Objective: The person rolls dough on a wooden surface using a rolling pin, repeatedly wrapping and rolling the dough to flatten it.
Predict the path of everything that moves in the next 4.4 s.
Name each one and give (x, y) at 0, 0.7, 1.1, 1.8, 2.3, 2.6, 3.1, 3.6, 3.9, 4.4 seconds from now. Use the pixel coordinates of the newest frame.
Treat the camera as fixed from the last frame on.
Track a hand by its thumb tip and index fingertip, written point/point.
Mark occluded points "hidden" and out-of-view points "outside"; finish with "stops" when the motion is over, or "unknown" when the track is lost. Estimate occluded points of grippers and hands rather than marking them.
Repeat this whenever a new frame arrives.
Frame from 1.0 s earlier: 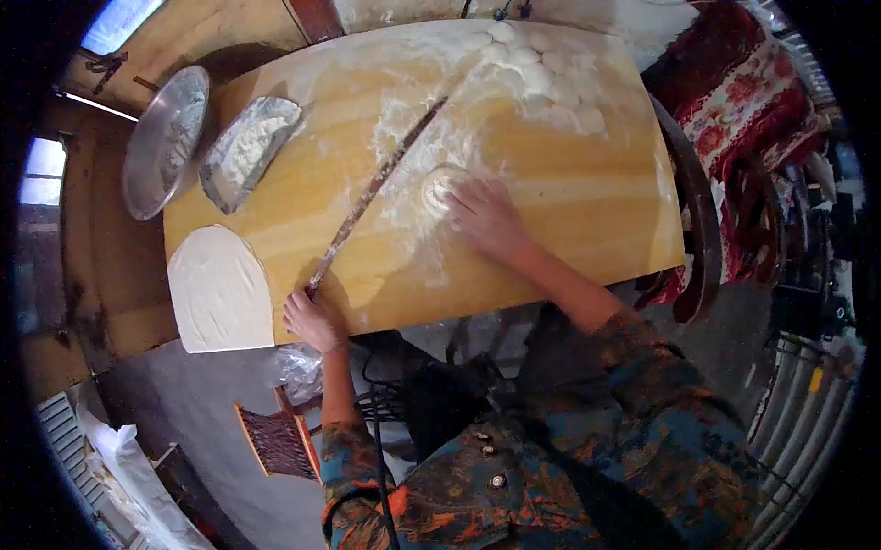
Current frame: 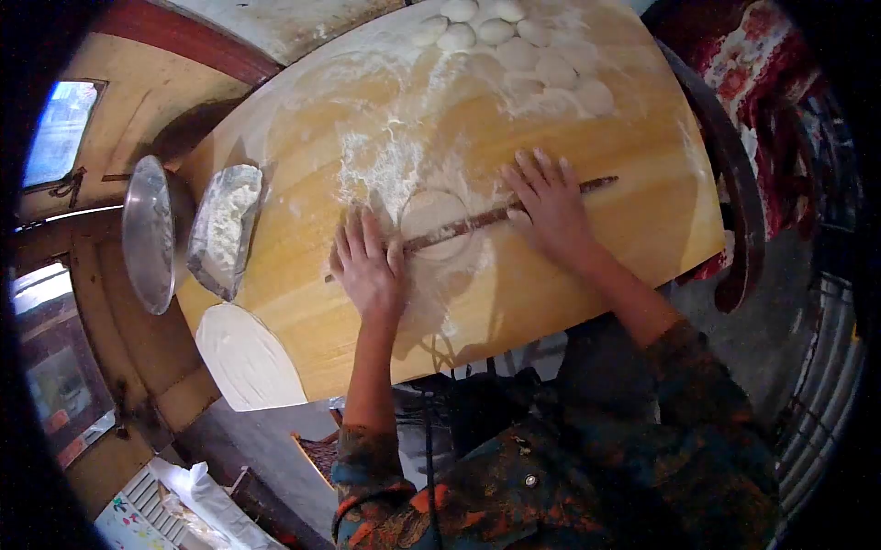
long thin wooden rolling pin: (472, 223) (456, 199) (461, 206) (455, 186) (450, 188) (472, 250) (469, 240) (472, 260) (445, 208) (454, 234)
round piece of dough: (435, 224) (423, 213) (428, 223) (418, 220) (421, 216) (438, 249) (431, 238) (429, 225) (422, 212) (429, 233)
left hand: (393, 238)/(363, 209) (350, 190)/(323, 175) (366, 202)/(335, 181) (337, 185)/(312, 170) (376, 194)/(366, 180) (371, 261)/(357, 254) (385, 262)/(359, 236) (373, 269)/(365, 259) (372, 176)/(366, 163) (360, 236)/(339, 222)
right hand: (513, 204)/(512, 163) (473, 165)/(476, 124) (479, 178)/(477, 135) (460, 147)/(468, 105) (465, 174)/(460, 135) (489, 241)/(489, 207) (494, 251)/(484, 211) (492, 256)/(493, 210) (458, 172)/(465, 128) (469, 215)/(467, 170)

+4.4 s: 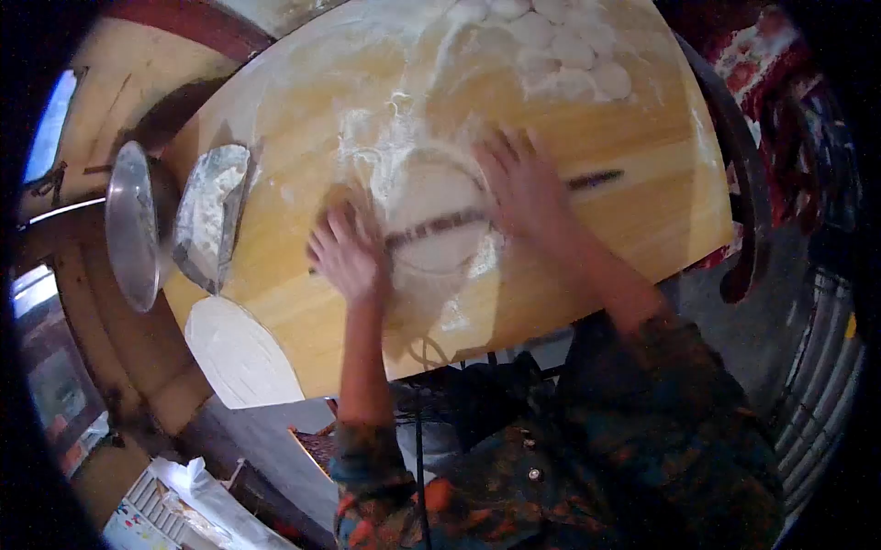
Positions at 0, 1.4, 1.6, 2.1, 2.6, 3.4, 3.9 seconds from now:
long thin wooden rolling pin: (464, 217) (466, 240) (439, 185) (448, 239) (444, 228) (402, 189) (401, 175)
round piece of dough: (436, 216) (433, 219) (431, 207) (436, 233) (427, 216) (411, 212) (412, 201)
left hand: (360, 219)/(336, 205) (376, 261)/(351, 233) (348, 190)/(323, 172) (350, 248)/(335, 240) (372, 254)/(342, 227) (308, 185)/(285, 172) (345, 163)/(332, 147)
right hand: (481, 196)/(479, 147) (510, 232)/(504, 187) (471, 141)/(474, 95) (491, 205)/(488, 161) (492, 210)/(486, 159) (437, 120)/(443, 69) (453, 144)/(446, 106)

